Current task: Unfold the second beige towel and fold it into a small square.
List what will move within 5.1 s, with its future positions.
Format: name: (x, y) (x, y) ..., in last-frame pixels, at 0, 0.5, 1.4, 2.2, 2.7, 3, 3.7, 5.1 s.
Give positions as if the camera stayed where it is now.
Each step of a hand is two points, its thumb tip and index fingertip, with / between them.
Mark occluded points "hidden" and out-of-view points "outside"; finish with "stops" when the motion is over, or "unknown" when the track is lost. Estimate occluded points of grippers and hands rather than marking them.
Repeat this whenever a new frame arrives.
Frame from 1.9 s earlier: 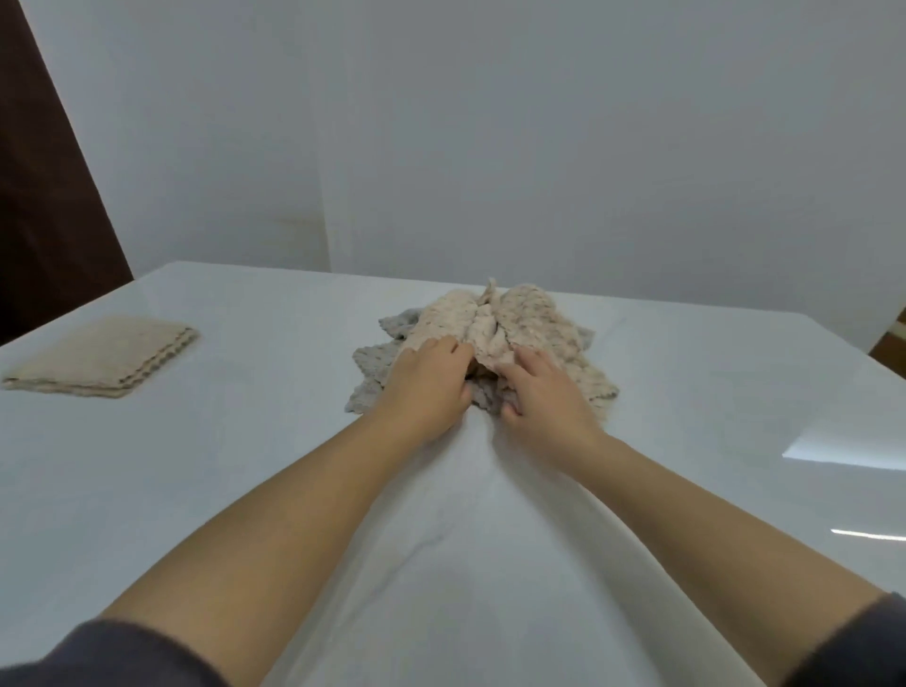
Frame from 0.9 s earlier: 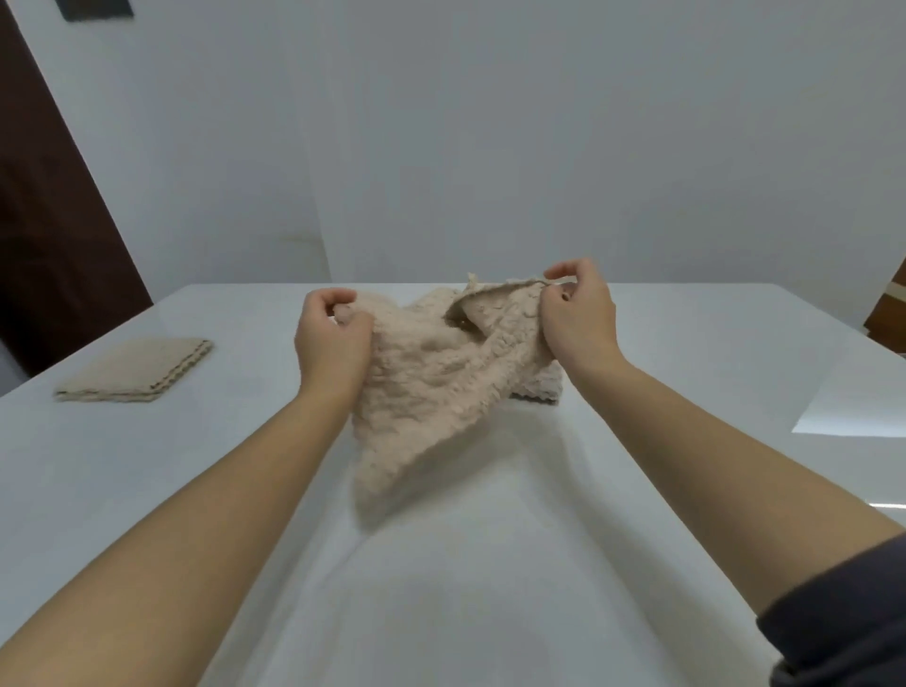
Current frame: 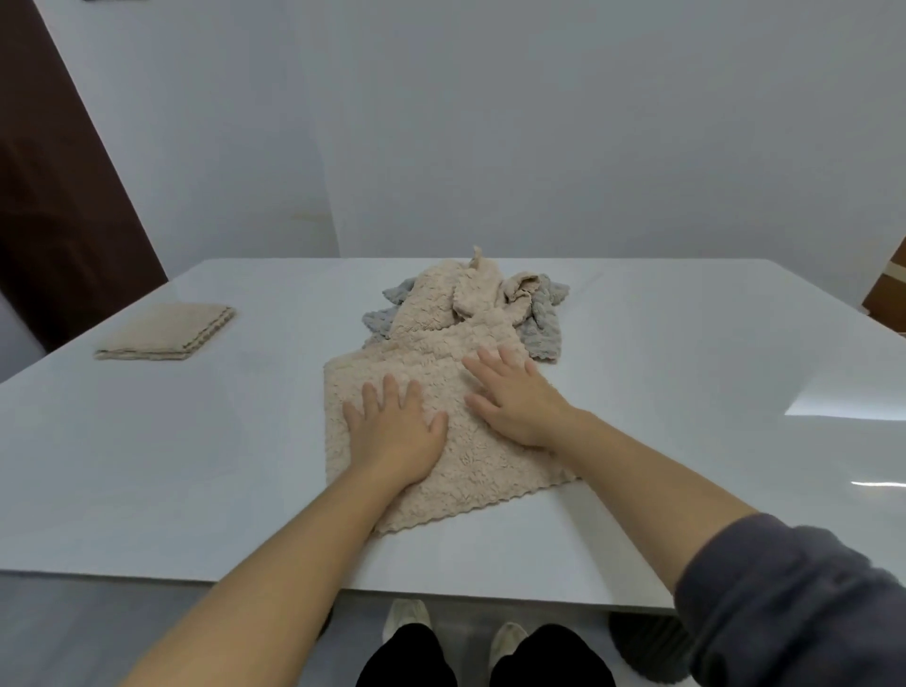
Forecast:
beige textured towel: (450, 425) (484, 454) (479, 468) (478, 467) (473, 462) (481, 463) (481, 466) (484, 471)
left hand: (442, 408)/(413, 376) (471, 443)/(452, 397) (418, 386)/(388, 359) (433, 446)/(410, 399) (432, 446)/(409, 399) (431, 438)/(410, 393) (438, 496)/(414, 435) (360, 511)/(354, 526)
right hand: (468, 393)/(466, 358) (506, 440)/(516, 399) (509, 394)/(534, 365) (511, 389)/(532, 352) (483, 460)/(489, 412) (525, 457)/(534, 409) (520, 504)/(535, 440) (619, 520)/(612, 523)

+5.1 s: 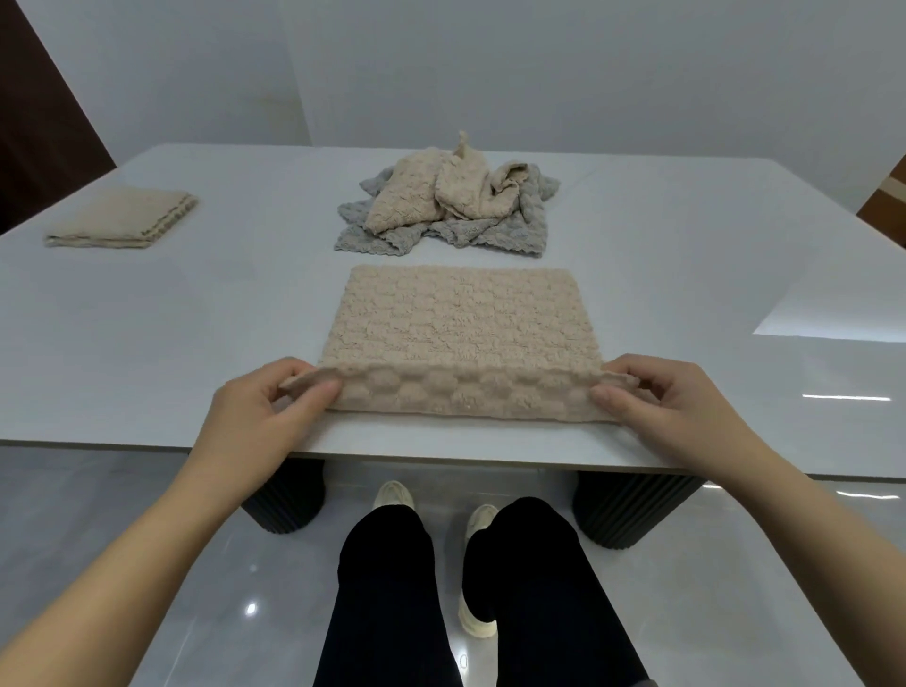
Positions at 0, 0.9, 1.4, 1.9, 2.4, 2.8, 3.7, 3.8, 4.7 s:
beige textured towel: (462, 347) (462, 309) (463, 312) (471, 313) (453, 301) (459, 310) (475, 304) (473, 309) (445, 307)
left hand: (338, 385)/(333, 398) (357, 257)/(352, 279) (361, 251)/(356, 255) (434, 290)/(426, 255) (430, 292)/(426, 258) (429, 286)/(421, 255) (473, 283)/(457, 250) (459, 280)/(439, 247) (405, 278)/(378, 252)
right hand: (589, 391)/(583, 394) (557, 266)/(550, 272) (554, 263)/(557, 252) (556, 267)/(557, 249) (450, 289)/(461, 257) (483, 287)/(508, 258) (498, 287)/(530, 259) (498, 287)/(530, 259) (465, 264)/(483, 225)

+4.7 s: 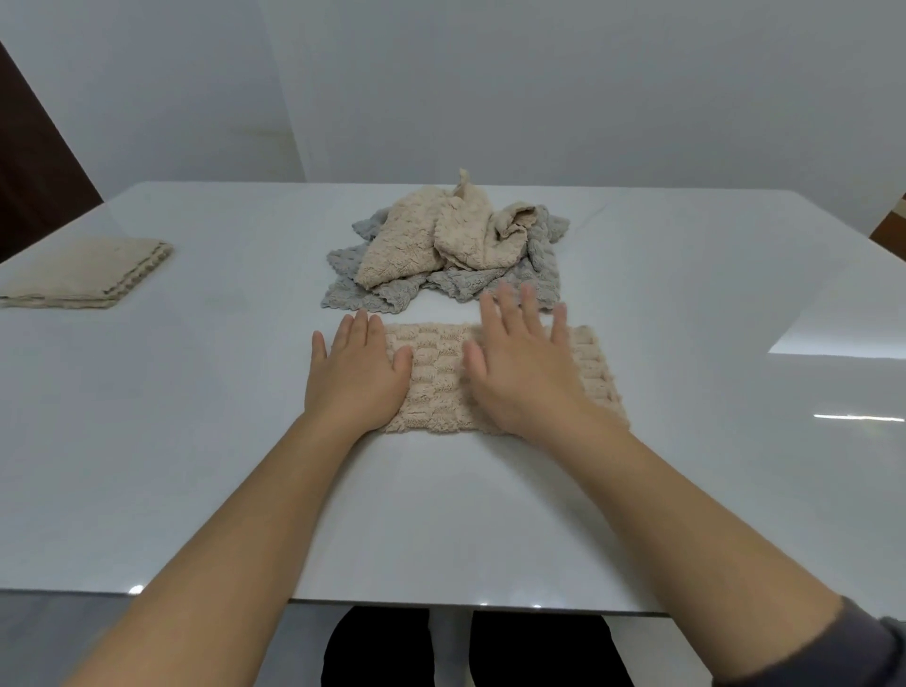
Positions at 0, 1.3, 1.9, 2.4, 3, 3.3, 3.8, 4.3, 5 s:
beige textured towel: (447, 377) (480, 378) (460, 378) (438, 372) (444, 371) (444, 369) (419, 373) (521, 378) (527, 392)
left hand: (401, 343)/(371, 311) (507, 356)/(492, 304) (386, 357)/(372, 319) (390, 360)/(372, 319) (360, 351)/(345, 361) (375, 341)/(363, 352) (340, 320)/(328, 339) (484, 292)/(507, 293) (506, 381)/(501, 330)
right hand: (470, 333)/(489, 284) (528, 358)/(549, 319) (529, 358)/(548, 319) (444, 365)/(460, 319) (444, 365)/(461, 321) (443, 365)/(460, 321) (419, 363)/(440, 318) (575, 298)/(515, 318) (558, 369)/(544, 356)

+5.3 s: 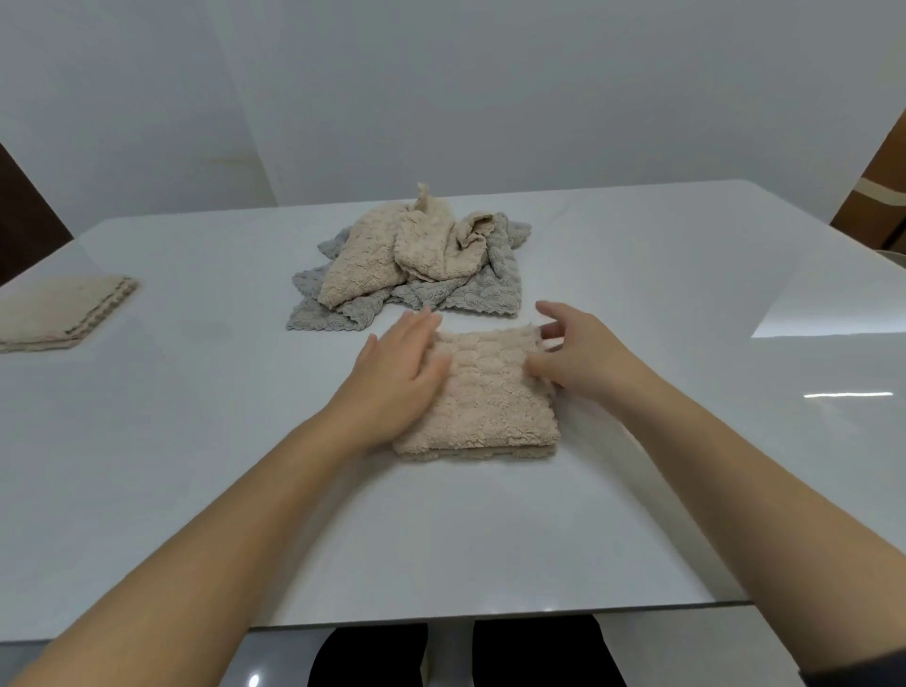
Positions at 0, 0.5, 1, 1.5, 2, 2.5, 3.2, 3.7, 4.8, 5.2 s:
beige textured towel: (481, 394) (464, 422) (459, 433) (459, 433) (451, 427) (429, 386) (422, 379) (429, 373) (426, 382) (428, 384)
left hand: (446, 346)/(442, 307) (396, 369)/(410, 356) (418, 391)/(413, 393) (429, 408)/(420, 408) (392, 404)/(410, 405) (364, 335)/(373, 315) (381, 474)/(401, 443) (377, 421)/(390, 406) (334, 465)/(349, 456) (353, 411)/(378, 366)
right hand: (527, 364)/(531, 309) (466, 356)/(468, 324) (461, 363)/(455, 332) (463, 362)/(451, 334) (462, 361)/(451, 337) (449, 337)/(462, 312) (450, 339)/(464, 318) (453, 338)/(465, 322) (450, 338)/(466, 316) (449, 337)/(461, 310)

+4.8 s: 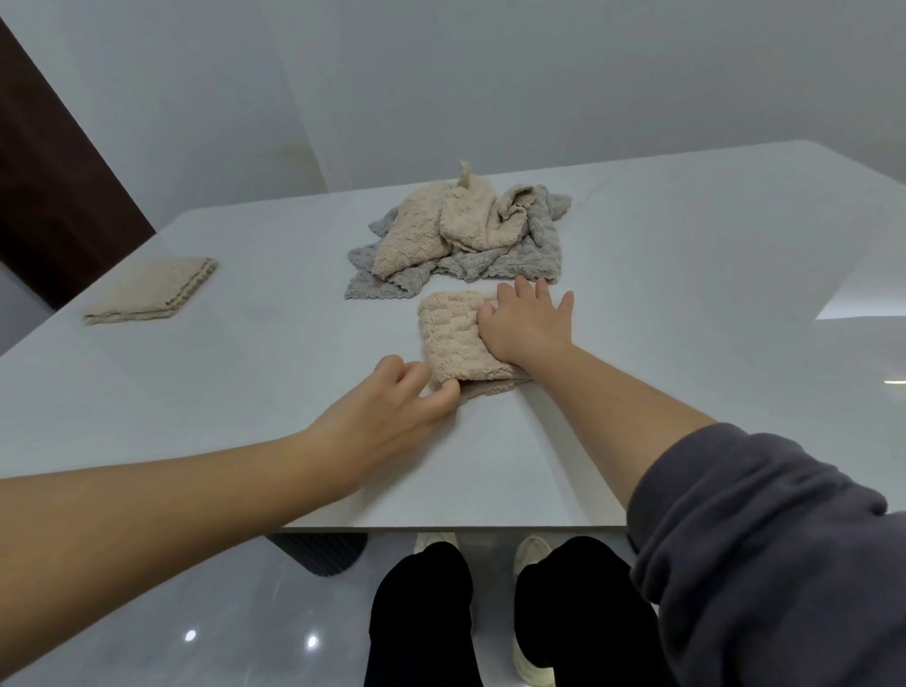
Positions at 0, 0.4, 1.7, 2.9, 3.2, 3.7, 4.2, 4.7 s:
beige textured towel: (470, 340) (471, 346) (477, 347) (484, 337) (486, 342) (490, 343) (487, 348) (484, 351)
left hand: (392, 404)/(403, 402) (408, 357)/(427, 320) (464, 347)/(444, 306) (485, 319)/(463, 274) (488, 333)/(466, 296) (464, 304)/(435, 267) (463, 323)/(433, 292) (426, 274)/(421, 288)
right hand: (491, 302)/(507, 283) (490, 301)/(501, 277) (484, 338)/(480, 296) (499, 327)/(486, 287) (500, 331)/(487, 294) (495, 309)/(486, 279) (487, 323)/(484, 286) (482, 272)/(498, 288)

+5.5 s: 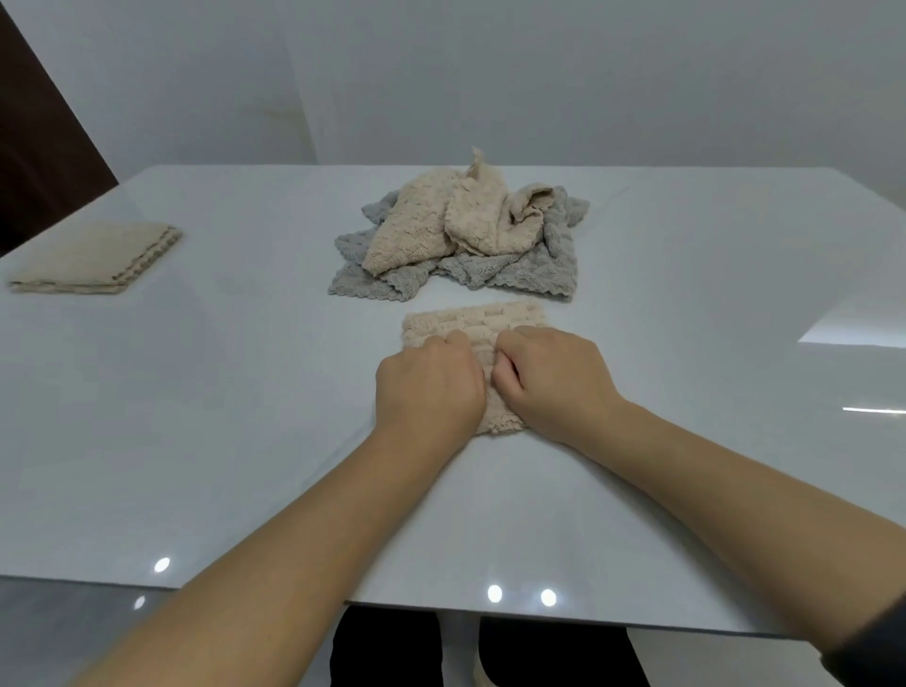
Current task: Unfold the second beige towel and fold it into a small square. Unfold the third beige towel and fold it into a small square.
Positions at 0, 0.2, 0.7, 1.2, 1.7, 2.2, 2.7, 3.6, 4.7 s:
beige textured towel: (484, 363) (484, 362) (464, 364) (481, 364) (393, 317) (275, 189) (333, 181) (332, 164) (328, 158)
left hand: (459, 347)/(451, 350) (464, 340)/(454, 340) (429, 351)/(425, 350) (455, 327)/(445, 341) (347, 280)/(356, 286) (242, 192)/(248, 196) (295, 160)/(278, 150) (346, 182)/(351, 186) (439, 293)/(439, 236)
right hand: (501, 356)/(513, 371) (490, 335)/(509, 356) (469, 335)/(479, 347) (509, 353)/(520, 308) (438, 298)/(431, 304) (323, 195)/(324, 195) (365, 173)/(373, 173) (368, 178)/(372, 165) (509, 228)/(493, 220)

